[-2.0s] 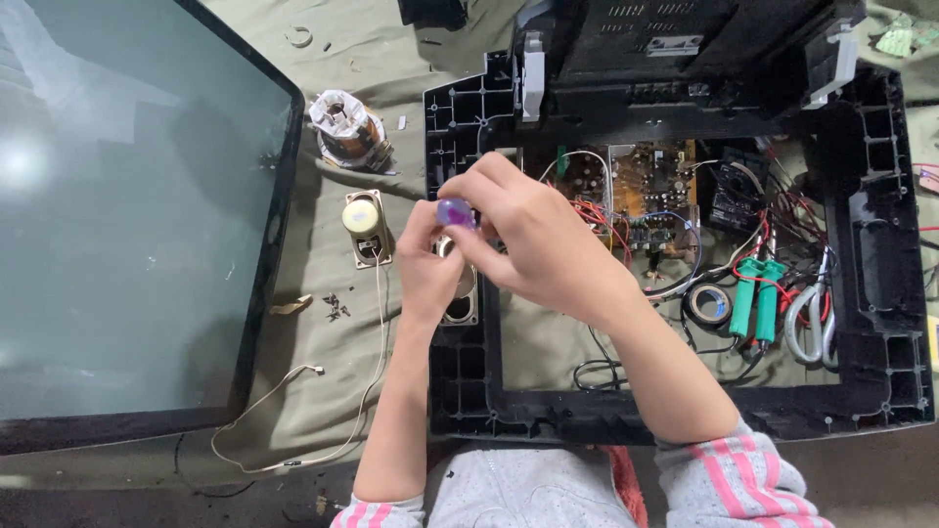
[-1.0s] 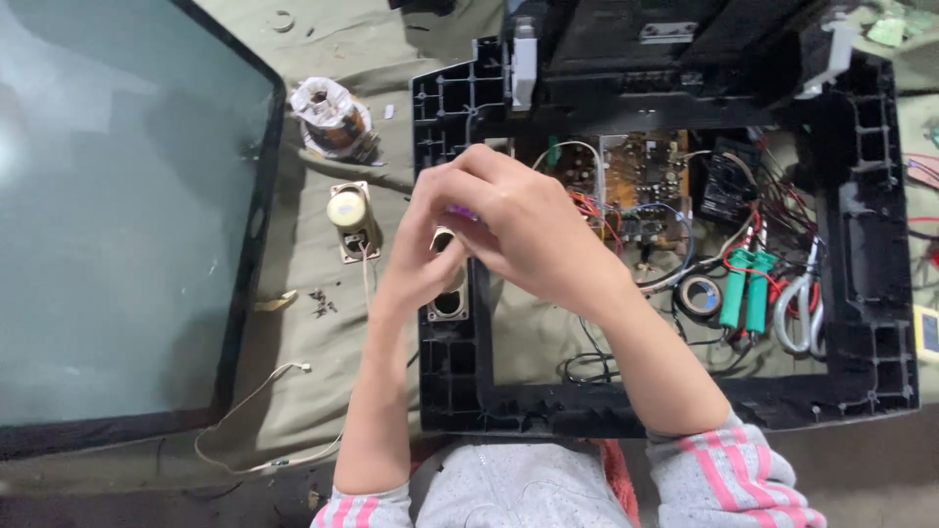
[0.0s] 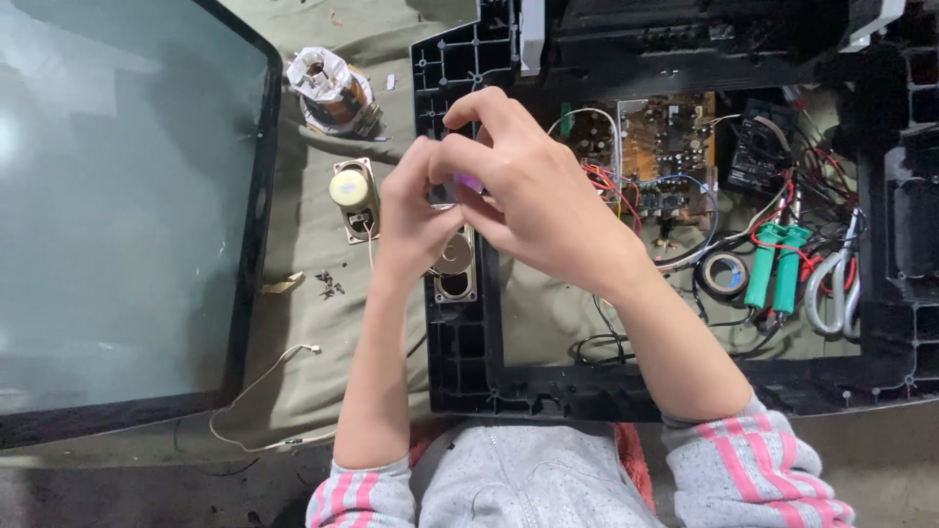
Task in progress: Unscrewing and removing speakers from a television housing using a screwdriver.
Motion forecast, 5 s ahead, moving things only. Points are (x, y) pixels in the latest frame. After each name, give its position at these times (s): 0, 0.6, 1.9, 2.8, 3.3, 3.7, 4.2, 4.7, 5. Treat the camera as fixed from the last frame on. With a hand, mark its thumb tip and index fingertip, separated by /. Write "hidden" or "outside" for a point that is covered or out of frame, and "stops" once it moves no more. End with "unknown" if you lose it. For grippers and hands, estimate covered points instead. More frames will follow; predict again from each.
purple-handled screwdriver: (467, 182) (462, 180) (454, 180) (465, 166) (476, 173) (460, 175) (425, 183) (436, 176) (452, 176)
left hand: (471, 193)/(457, 184) (467, 196)/(479, 154) (460, 206)/(471, 161) (471, 198)/(461, 154) (487, 207)/(475, 164) (469, 199)/(464, 159) (483, 195)/(473, 168) (462, 200)/(463, 153) (464, 201)/(460, 176)
right hand: (462, 189)/(448, 177) (446, 192)/(432, 157) (448, 198)/(427, 174) (430, 175)/(457, 138) (418, 165)/(464, 135) (419, 188)/(403, 148) (403, 215)/(390, 152) (452, 177)/(417, 143) (415, 200)/(415, 157)

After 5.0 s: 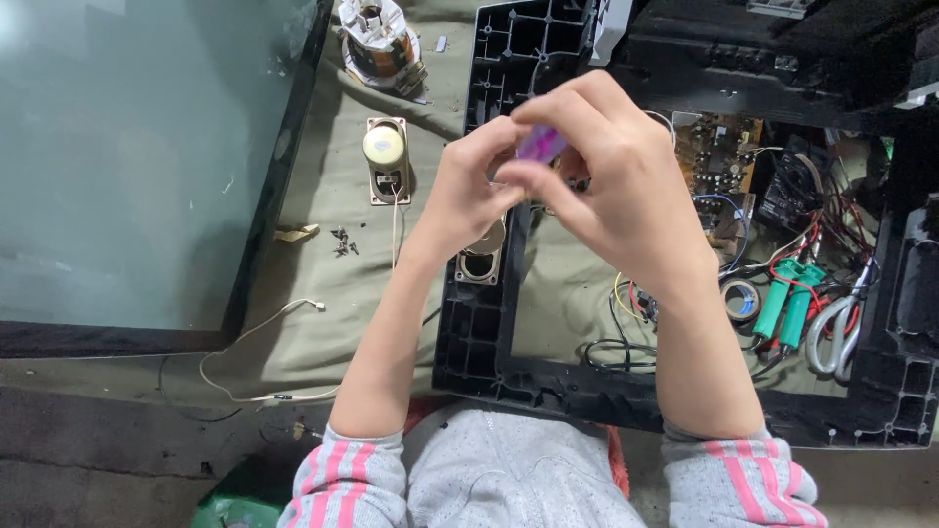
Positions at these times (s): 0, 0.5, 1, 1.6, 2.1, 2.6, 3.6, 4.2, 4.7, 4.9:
purple-handled screwdriver: (538, 147) (544, 150) (542, 152) (559, 147) (561, 141) (558, 135) (558, 143) (520, 156) (534, 148) (537, 147)
left hand: (530, 177)/(536, 150) (541, 172)/(544, 133) (532, 174)/(539, 138) (552, 171)/(545, 141) (550, 173)/(540, 138) (551, 174)/(545, 133) (554, 174)/(548, 129) (562, 179)/(556, 158) (541, 179)/(559, 140) (539, 175)/(548, 131)
right hand: (509, 163)/(521, 116) (523, 160)/(518, 135) (530, 155)/(516, 140) (526, 149)/(542, 122) (516, 138)/(592, 134) (526, 141)/(570, 106) (544, 141)/(552, 127) (522, 188)/(505, 121) (543, 163)/(534, 125) (550, 170)/(522, 111)

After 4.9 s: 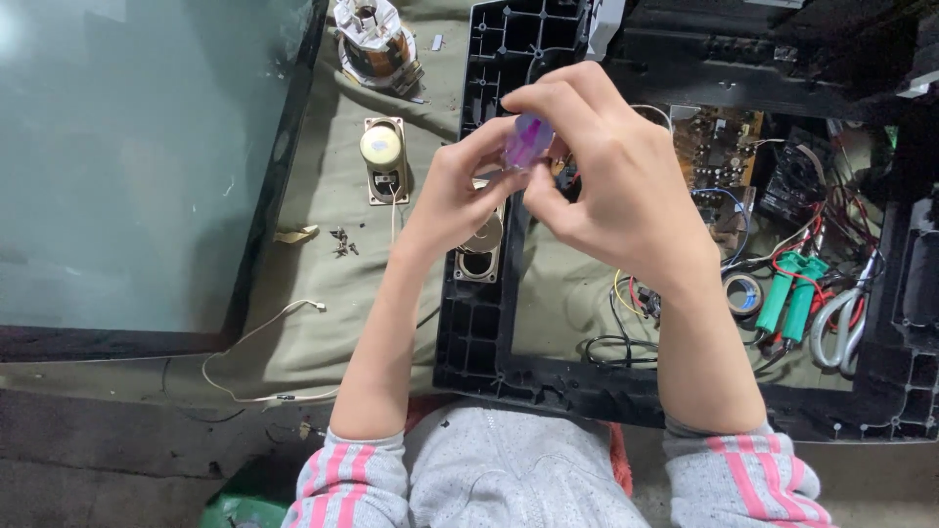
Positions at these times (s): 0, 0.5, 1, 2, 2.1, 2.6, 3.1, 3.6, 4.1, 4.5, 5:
purple-handled screwdriver: (527, 144) (549, 142) (558, 137) (540, 148) (545, 146) (546, 147) (545, 151) (553, 143) stops
left hand: (531, 172)/(539, 128) (537, 179)/(542, 131) (545, 170)/(544, 123) (538, 169)/(544, 132) (531, 170)/(543, 133) (541, 174)/(548, 130) (541, 171)/(550, 124) (548, 172)/(551, 124) (545, 178)/(557, 137) (552, 167)/(550, 135) (547, 170)/(551, 139)
right hand: (540, 166)/(509, 107) (537, 147)/(532, 130) (518, 133)/(557, 100) (538, 161)/(515, 128) (513, 153)/(532, 92) (554, 168)/(532, 132) (541, 168)/(532, 138) (532, 153)/(565, 134) (550, 159)/(549, 132) (536, 147)/(566, 114) (543, 147)/(559, 126)

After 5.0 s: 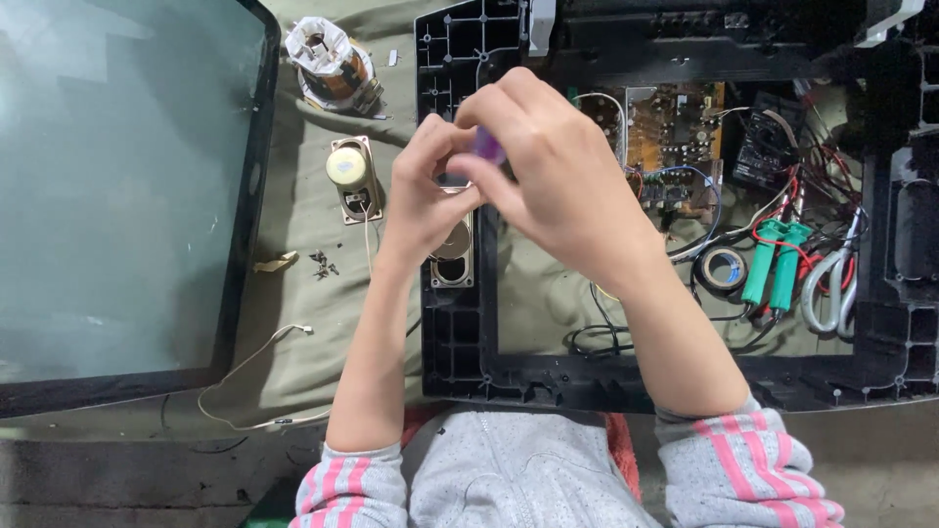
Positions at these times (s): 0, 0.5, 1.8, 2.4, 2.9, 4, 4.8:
purple-handled screwdriver: (486, 147) (484, 143) (488, 149) (465, 158) (456, 159) (482, 148) (473, 159)
right hand: (460, 157)/(471, 136) (461, 163)/(470, 132) (474, 149)/(469, 141) (473, 163)/(437, 150) (466, 173)/(422, 117) (438, 159)/(457, 105) (470, 178)/(436, 145)

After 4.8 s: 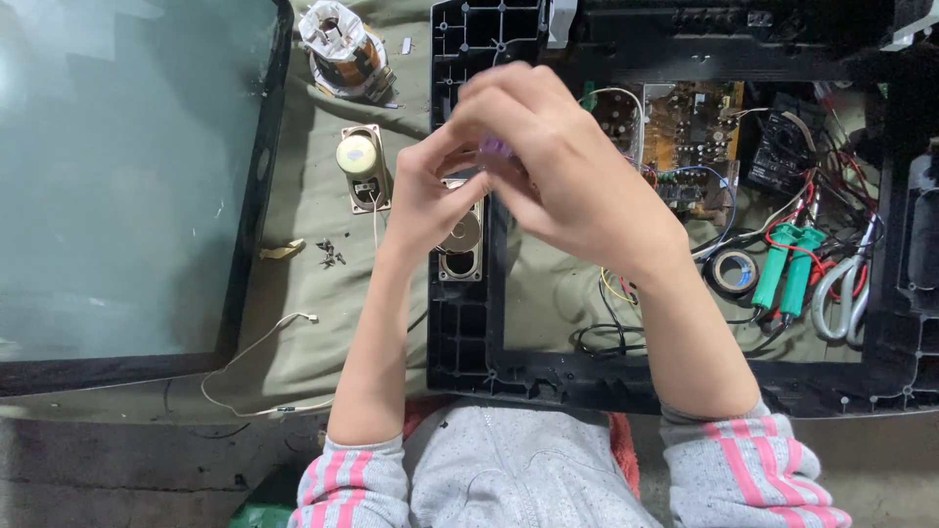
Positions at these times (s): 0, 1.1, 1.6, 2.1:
purple-handled screwdriver: (494, 148) (505, 132) (495, 132) (542, 96)
left hand: (497, 166)/(496, 131) (506, 167)/(498, 127) (502, 164)/(491, 133) (478, 175)/(477, 145)
right hand: (494, 167)/(461, 132) (490, 144)/(494, 116) (478, 146)/(494, 120) (528, 83)/(530, 43)

